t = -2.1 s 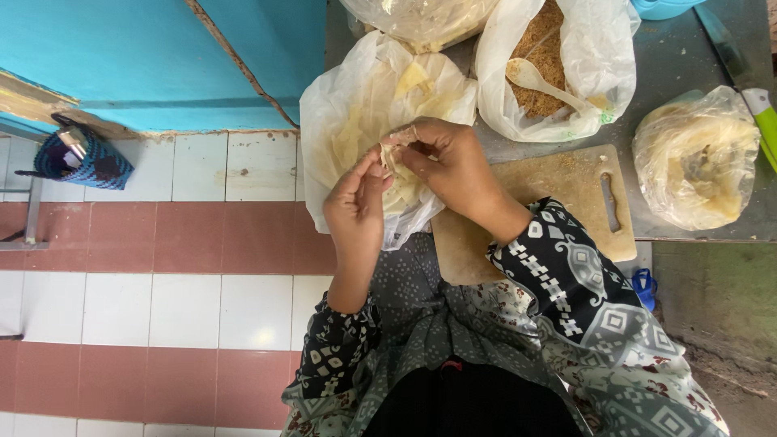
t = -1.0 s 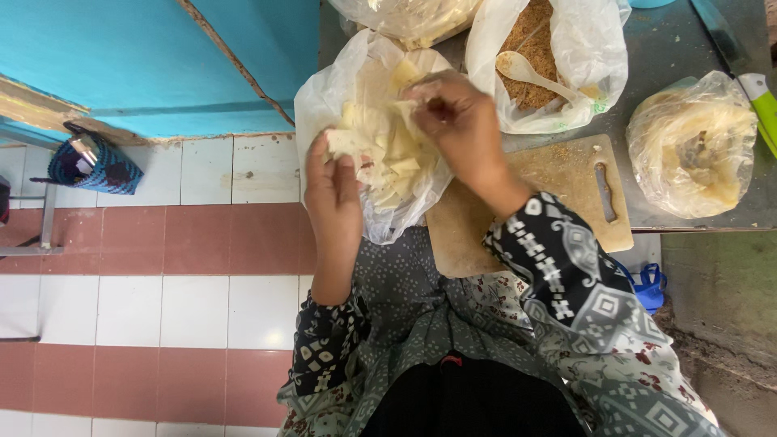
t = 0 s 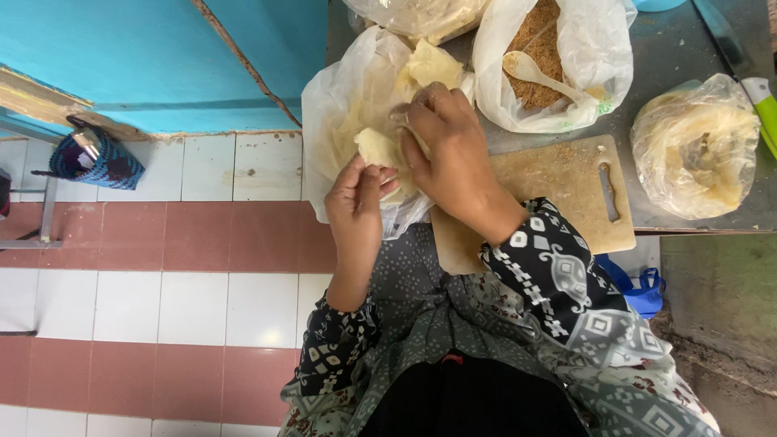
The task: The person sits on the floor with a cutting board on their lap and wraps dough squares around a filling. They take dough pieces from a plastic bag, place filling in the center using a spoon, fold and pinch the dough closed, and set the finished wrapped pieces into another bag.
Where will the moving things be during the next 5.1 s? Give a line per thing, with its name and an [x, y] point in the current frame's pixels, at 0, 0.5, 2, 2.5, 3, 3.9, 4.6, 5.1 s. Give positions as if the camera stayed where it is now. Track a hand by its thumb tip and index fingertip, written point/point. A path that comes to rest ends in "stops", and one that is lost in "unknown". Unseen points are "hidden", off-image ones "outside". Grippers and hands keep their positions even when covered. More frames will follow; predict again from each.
square dough wrapper: [379, 148] [414, 160] [548, 308] [576, 326] [517, 196] [509, 201] stops
torn dough piece: hidden hidden [452, 307] [366, 270] [342, 175] hidden hidden hidden
left hand: [374, 168]/[375, 151] [414, 175]/[407, 155] [417, 308]/[431, 304] [366, 287]/[364, 265] [337, 191]/[326, 166] [300, 196]/[260, 182] [289, 187]/[262, 163] [386, 165]/[387, 153]
right hand: [404, 143]/[397, 118] [429, 166]/[425, 165] [592, 336]/[569, 302] [615, 338]/[603, 333] [537, 239]/[516, 208] [745, 197]/[757, 189] [731, 185]/[742, 178] [760, 228]/[767, 216]

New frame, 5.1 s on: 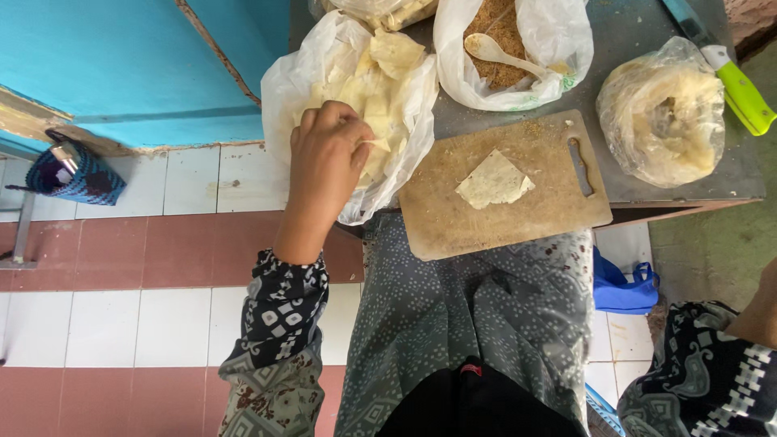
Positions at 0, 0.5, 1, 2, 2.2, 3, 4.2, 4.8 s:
small dough piece: [374, 142] [398, 157] [434, 200] [342, 128] hidden hidden hidden hidden
ragged dough scrap: hidden hidden hidden hidden [312, 124] [404, 174] [508, 204] [500, 195]
left hand: [367, 147]/[368, 133] [379, 143]/[399, 143] [432, 215]/[434, 209] [338, 152]/[336, 131] [326, 117]/[324, 115] [398, 157]/[393, 135] [493, 204]/[492, 178] [478, 193]/[473, 182]
right hand: [750, 191]/[756, 180] [517, 200]/[518, 170] [458, 201]/[456, 183] [522, 205]/[515, 193] [521, 206]/[514, 195] [426, 154]/[420, 137] [507, 210]/[496, 199] [525, 194]/[527, 176]

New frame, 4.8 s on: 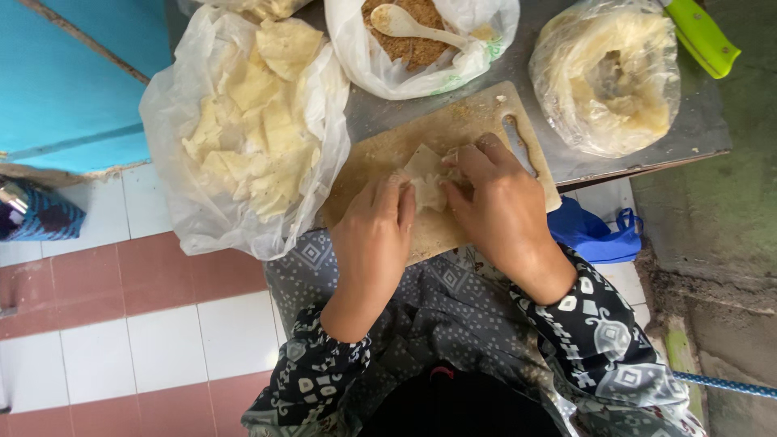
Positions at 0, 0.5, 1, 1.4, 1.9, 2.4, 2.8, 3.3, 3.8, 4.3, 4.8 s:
white plastic spoon: [416, 30] [416, 30] [416, 30] [416, 30] [416, 30] [416, 30] [414, 24] [434, 4] [431, 33] [484, 67] [467, 157]
ragged dough scrap: [427, 191] [435, 182] [435, 182] [435, 182] [435, 182] [435, 182] [435, 182] [435, 182] [435, 182] [434, 174] hidden
left hand: [408, 189]/[400, 178] [407, 230]/[411, 200] [415, 228]/[414, 203] [419, 223]/[416, 197] [427, 222]/[414, 187] [427, 225]/[415, 186] [418, 185]/[409, 175] [416, 184]/[405, 158] [420, 185]/[410, 161] [404, 182]/[395, 146] [408, 180]/[388, 143]
right hand: [460, 182]/[458, 162] [621, 93]/[609, 71] [622, 109]/[594, 95] [644, 95]/[608, 88] [528, 160]/[489, 147] [480, 169]/[425, 132] [468, 42]/[453, 6] outside outside [542, 35]/[549, 11] [516, 144]/[520, 120]

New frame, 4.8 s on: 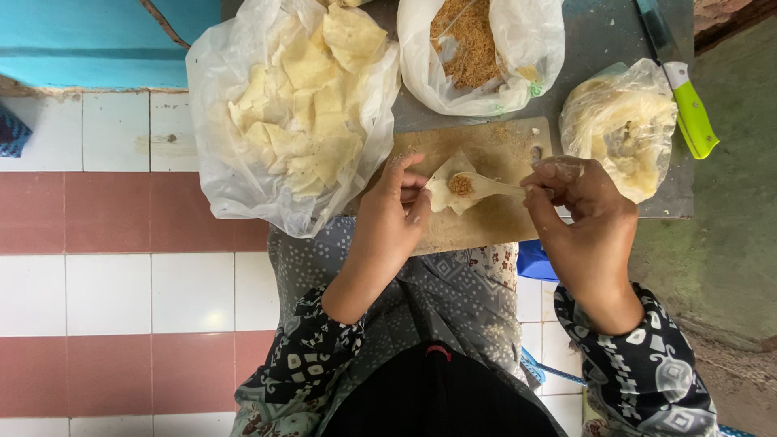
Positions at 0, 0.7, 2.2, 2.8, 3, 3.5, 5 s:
white plastic spoon: [488, 187] [502, 182] [475, 58] stops
left hand: [429, 193]/[419, 156] [444, 196]/[433, 158] [447, 204]/[441, 197] [448, 207]/[447, 178] [447, 206]/[442, 184] [447, 207]/[443, 195] [443, 190]/[442, 173]
right hand: [535, 189]/[544, 170] [556, 174]/[567, 159] [475, 194]/[491, 140] [463, 195]/[475, 152] [457, 197]/[470, 163] [468, 227]/[456, 199] [459, 199]/[462, 187]

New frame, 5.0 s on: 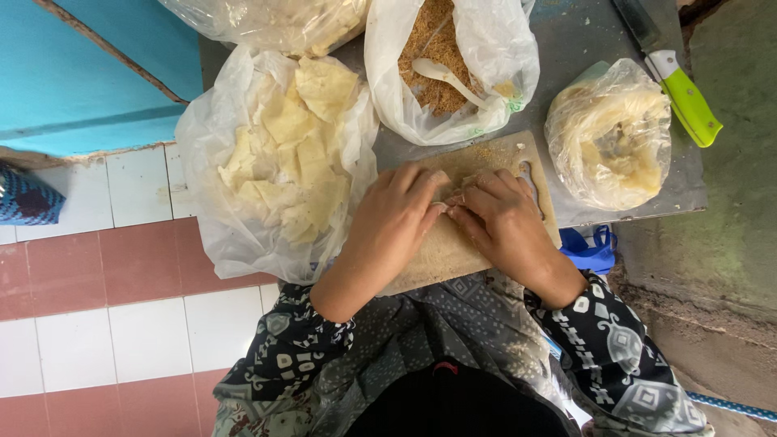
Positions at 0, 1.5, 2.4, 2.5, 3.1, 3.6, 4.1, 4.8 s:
square dough wrapper: [447, 203] [454, 185] hidden hidden hidden hidden hidden hidden
thin dough wrapper: hidden hidden hidden hidden [332, 115] [364, 129] [434, 186] [464, 202]
folded dough piece: hidden hidden hidden hidden hidden [373, 162] [357, 181] [446, 224]
left hand: [436, 208]/[434, 192] [431, 197]/[442, 159] [503, 383]/[511, 315] [486, 381]/[497, 319] [309, 166]/[301, 144] [362, 188]/[340, 142] [365, 191]/[359, 183] [438, 221]/[432, 205]
right hand: [455, 215]/[457, 203] [459, 195]/[460, 177] [463, 124]/[454, 80] [446, 113]/[434, 70] [354, 124]/[340, 108] [403, 138]/[386, 108] [444, 208]/[447, 171] [468, 208]/[463, 179]

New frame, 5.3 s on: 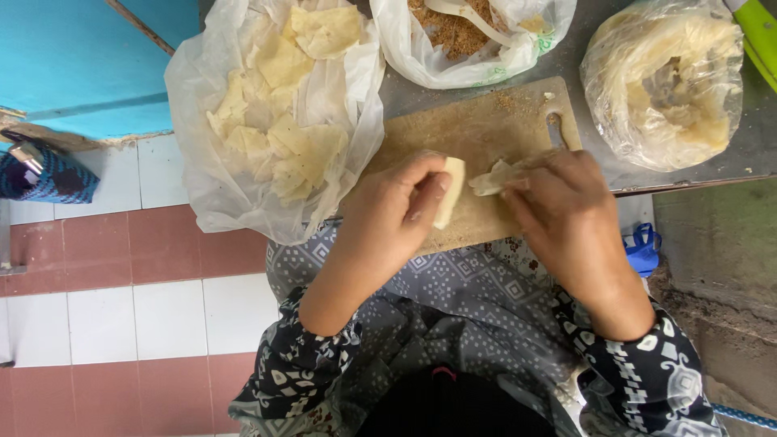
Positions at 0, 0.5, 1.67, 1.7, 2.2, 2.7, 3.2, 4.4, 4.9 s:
thin dough wrapper: [495, 180] [428, 194] stops
small dough scrap: hidden hidden [379, 152] [382, 156] [446, 195] [393, 201] [370, 220] [426, 222] [435, 219]
left hand: [447, 186]/[447, 175] [382, 185]/[370, 164] [344, 154]/[352, 136] [361, 162]/[359, 139] [429, 202]/[426, 199] [385, 207]/[381, 206] [345, 219]/[353, 224] [363, 184]/[358, 139] [423, 211]/[427, 190]
right hand: [515, 189]/[517, 178] [395, 36]/[383, 32] [386, 140]/[364, 136] [395, 150]/[375, 142] [477, 193]/[458, 159] [462, 235]/[435, 200] [433, 200]/[418, 150] [443, 205]/[455, 148] [460, 214]/[485, 174]

